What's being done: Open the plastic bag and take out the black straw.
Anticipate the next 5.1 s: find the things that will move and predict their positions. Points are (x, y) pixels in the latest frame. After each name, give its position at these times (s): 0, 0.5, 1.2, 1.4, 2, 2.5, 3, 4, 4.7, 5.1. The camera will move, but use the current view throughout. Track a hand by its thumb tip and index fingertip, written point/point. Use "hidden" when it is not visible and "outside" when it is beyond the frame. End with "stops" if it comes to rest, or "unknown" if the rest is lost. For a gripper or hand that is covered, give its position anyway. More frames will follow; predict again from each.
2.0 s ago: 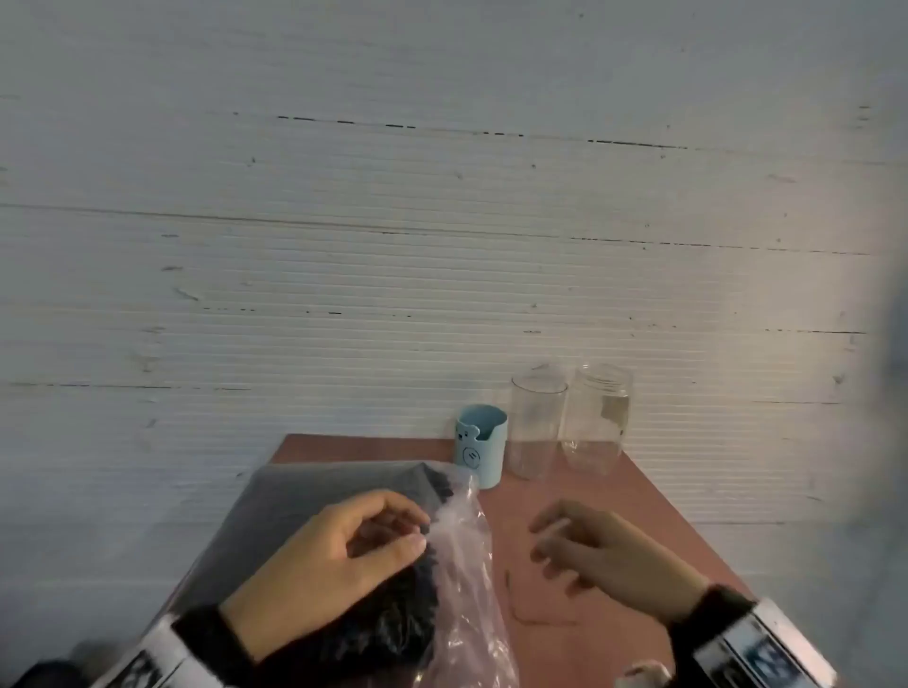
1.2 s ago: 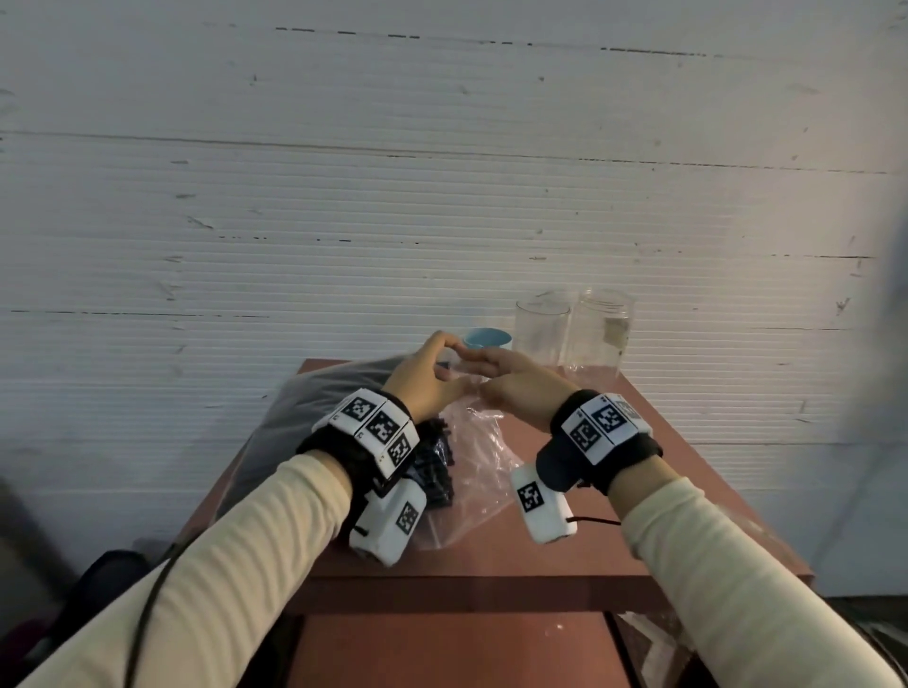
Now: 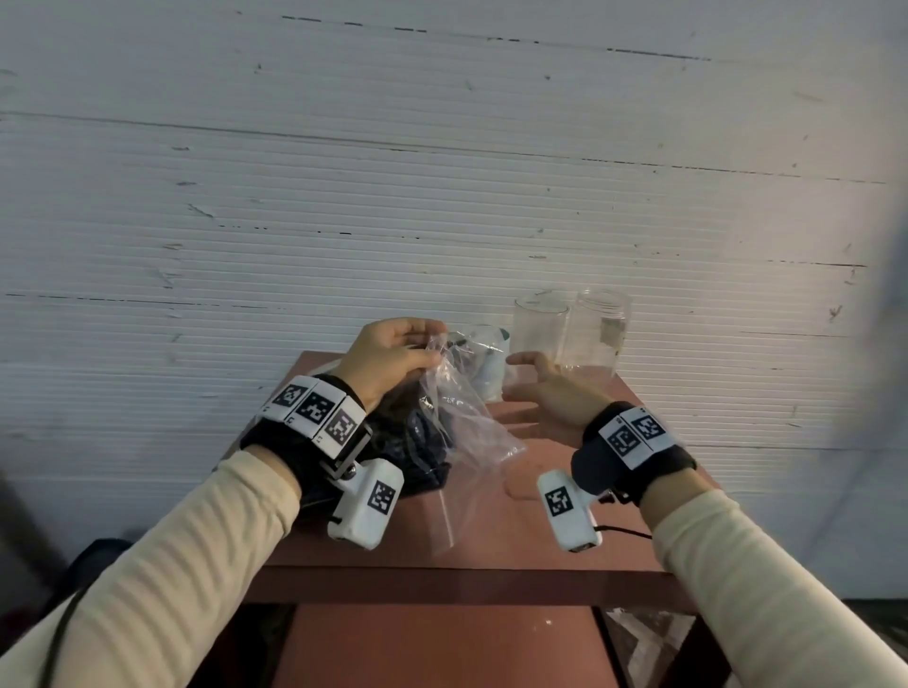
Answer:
clear plastic bag of black straws: (397, 433) (399, 431) (428, 452) (426, 447) (437, 455) (436, 448) (420, 448) (385, 455) (396, 455) (394, 451)
left hand: (439, 363)/(446, 332) (432, 364)/(436, 332) (494, 352)/(493, 342) (463, 334)/(466, 322) (462, 339)/(465, 325) (532, 303)/(520, 313) (486, 335)/(487, 317) (467, 354)/(457, 330) (399, 377)/(422, 369) (429, 379)/(425, 372)
right hand: (500, 395)/(501, 362) (515, 364)/(512, 346) (524, 326)/(520, 301) (532, 364)/(538, 351) (549, 384)/(541, 376) (519, 336)/(528, 318) (500, 339)/(488, 327) (499, 399)/(503, 362) (557, 393)/(507, 352) (526, 394)/(511, 365)

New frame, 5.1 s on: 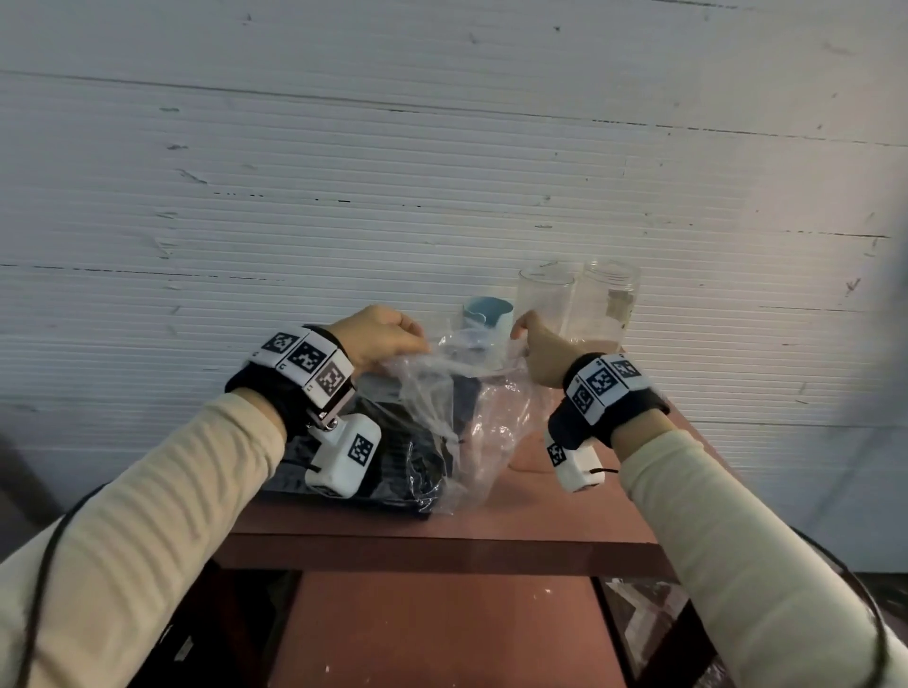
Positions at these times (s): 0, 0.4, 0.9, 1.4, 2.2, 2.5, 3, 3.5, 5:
clear plastic bag of black straws: (394, 423) (387, 426) (397, 335) (389, 350) (394, 373) (399, 376) (404, 381) (397, 385) (390, 322)
left hand: (430, 350)/(426, 343) (387, 377)/(424, 360) (385, 286)/(398, 240) (349, 283)/(360, 286) (379, 307)/(368, 310) (357, 282)/(368, 276) (357, 318)/(370, 305) (364, 335)/(367, 330) (356, 269)/(312, 242)
right hand: (529, 367)/(514, 338) (471, 376)/(474, 396) (426, 269)/(424, 244) (447, 297)/(428, 308) (428, 319)/(430, 310) (427, 275)/(454, 324) (440, 304)/(439, 270) (464, 380)/(460, 377) (462, 304)/(448, 246)

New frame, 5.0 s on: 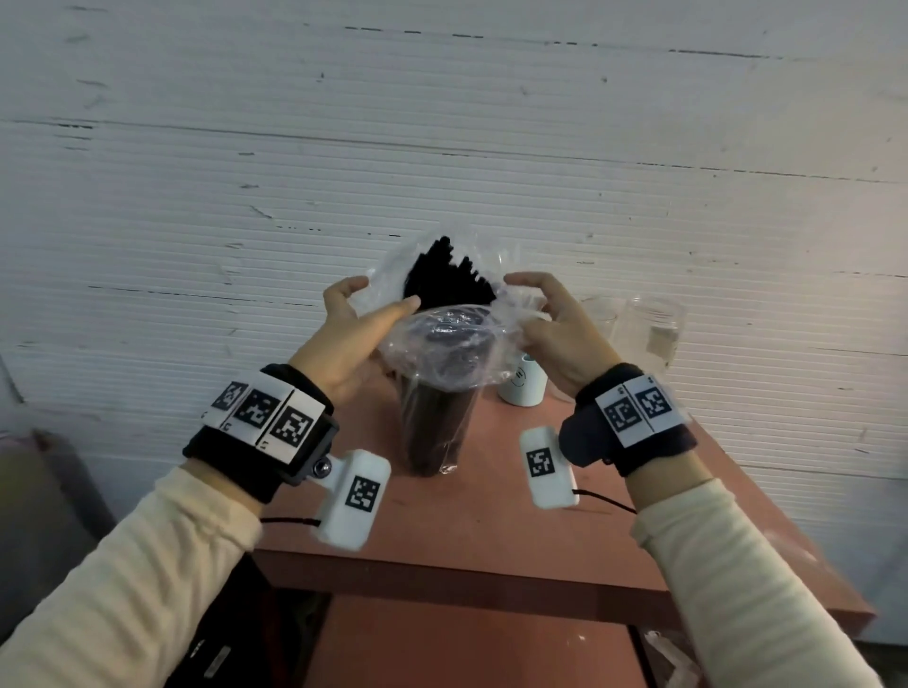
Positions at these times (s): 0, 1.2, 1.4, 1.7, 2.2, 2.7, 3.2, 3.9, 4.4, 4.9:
clear plastic bag of black straws: (443, 355) (449, 377) (446, 374) (436, 377) (436, 384) (438, 393) (436, 408) (432, 408) (430, 409) (436, 368)
left hand: (414, 304)/(373, 277) (427, 414)/(392, 324) (408, 407)/(378, 327) (380, 415)/(368, 334) (389, 430)/(375, 336) (386, 339)/(363, 344) (373, 319)/(386, 321) (377, 318)/(398, 316) (367, 358)/(365, 337) (352, 322)/(354, 303)
right hand: (513, 340)/(501, 284) (510, 292)/(513, 302) (505, 297)/(504, 302) (494, 309)/(490, 312) (486, 322)/(476, 327) (482, 319)/(489, 325) (479, 324)/(466, 323) (455, 330)/(454, 338) (501, 397)/(482, 362) (509, 325)/(509, 305)

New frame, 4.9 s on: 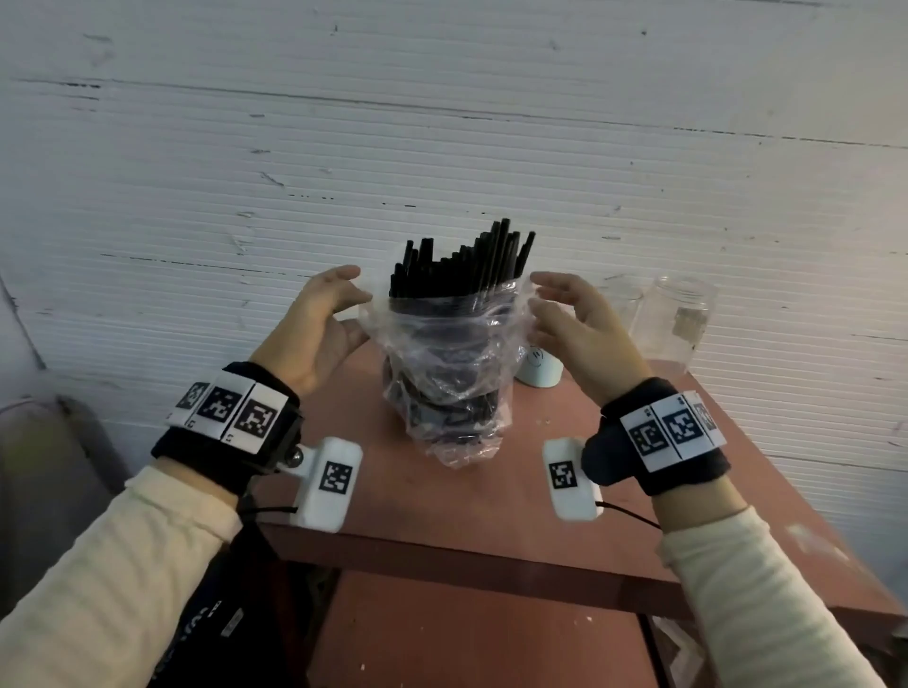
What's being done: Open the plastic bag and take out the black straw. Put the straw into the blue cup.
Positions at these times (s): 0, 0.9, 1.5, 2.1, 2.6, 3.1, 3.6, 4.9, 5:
clear plastic bag of black straws: (451, 345) (456, 367) (458, 376) (419, 344) (422, 368) (426, 372) stops
blue cup: (541, 360) (541, 360) (541, 360) (541, 360) (541, 337) (536, 334) (612, 376) (642, 388) (642, 388)
left hand: (364, 294)/(366, 274) (429, 344)/(392, 281) (421, 334)/(419, 287) (426, 276)/(429, 248) (446, 342)/(446, 313) (447, 350)/(449, 318) (449, 354)/(451, 318) (452, 350)/(435, 303) (453, 350)/(437, 303)
right hand: (530, 301)/(530, 279) (478, 283)/(482, 264) (462, 295)/(434, 268) (456, 313)/(452, 278) (533, 325)/(579, 314) (525, 323)/(566, 306) (600, 363)/(641, 338) (486, 352)/(487, 339) (479, 354)/(477, 342)

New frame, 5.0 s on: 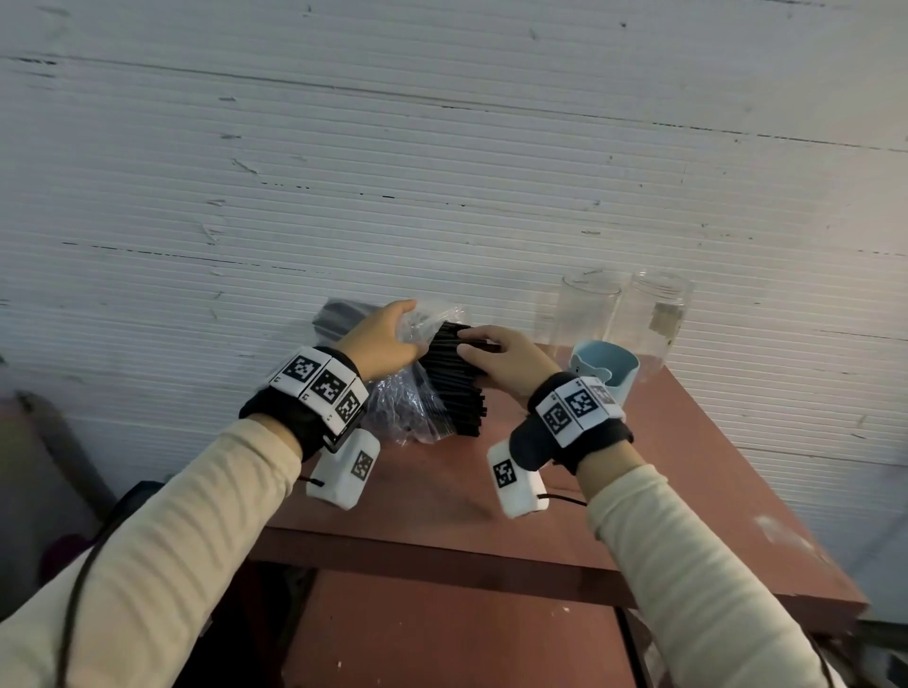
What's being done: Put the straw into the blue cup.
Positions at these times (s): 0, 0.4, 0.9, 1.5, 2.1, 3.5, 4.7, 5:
blue cup: (604, 372) (604, 372) (604, 372) (604, 372) (604, 372) (613, 388) stops
bunch of black straws: (457, 348) (479, 362) (484, 354) (569, 340) (614, 390) (680, 298) (616, 324) (616, 324)
left hand: (429, 344)/(414, 297) (431, 343)/(413, 299) (435, 342)/(415, 296) (546, 367)/(537, 345) (647, 398)/(623, 385) (625, 396)/(582, 354) (576, 363)/(553, 325) (462, 312)/(466, 286)
right hand: (456, 348)/(454, 336) (490, 350)/(496, 337) (500, 347)/(494, 340) (568, 326)/(561, 317) (586, 322)/(581, 310) (633, 284)/(655, 291) (621, 284)/(622, 283) (491, 342)/(483, 332)

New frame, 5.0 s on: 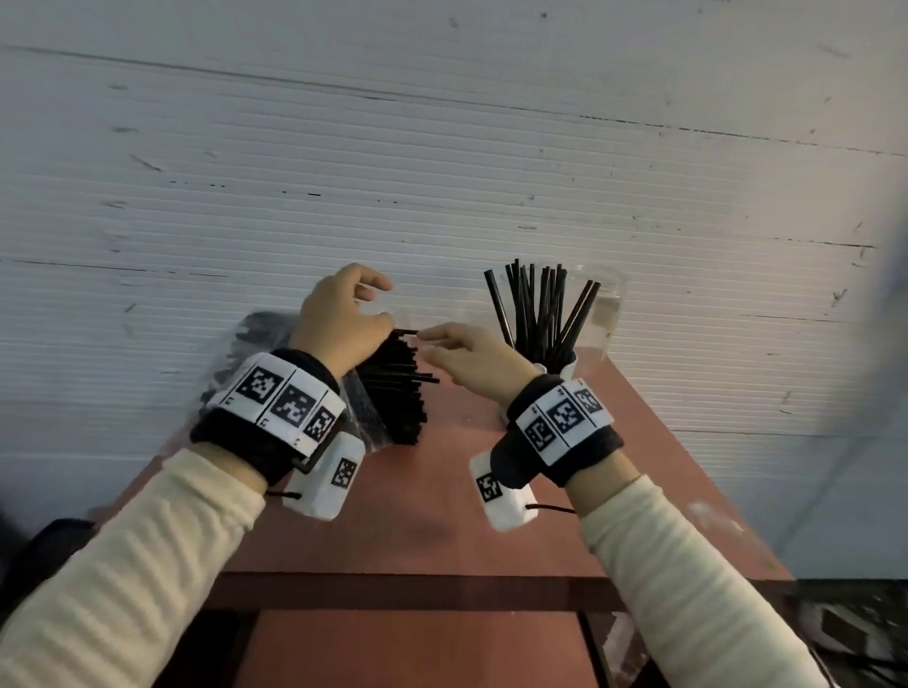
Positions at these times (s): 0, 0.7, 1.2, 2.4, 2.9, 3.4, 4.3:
clear plastic bag of black straws: (324, 380) (321, 386) (322, 385) (298, 382) stops
bunch of black straws: hidden (403, 368) (401, 370) (452, 357) (543, 296) (526, 381) (625, 270)
left hand: (388, 316)/(391, 288) (348, 357)/(342, 315) (350, 358)/(342, 318) (453, 396)/(446, 329) (562, 320)/(530, 338) (578, 406)/(565, 402) (592, 375)/(508, 301)
right hand: (421, 346)/(415, 336) (397, 376)/(405, 343) (397, 392)/(395, 360) (470, 351)/(460, 340) (569, 234)/(575, 190) (530, 326)/(519, 298) (613, 224)/(620, 240)

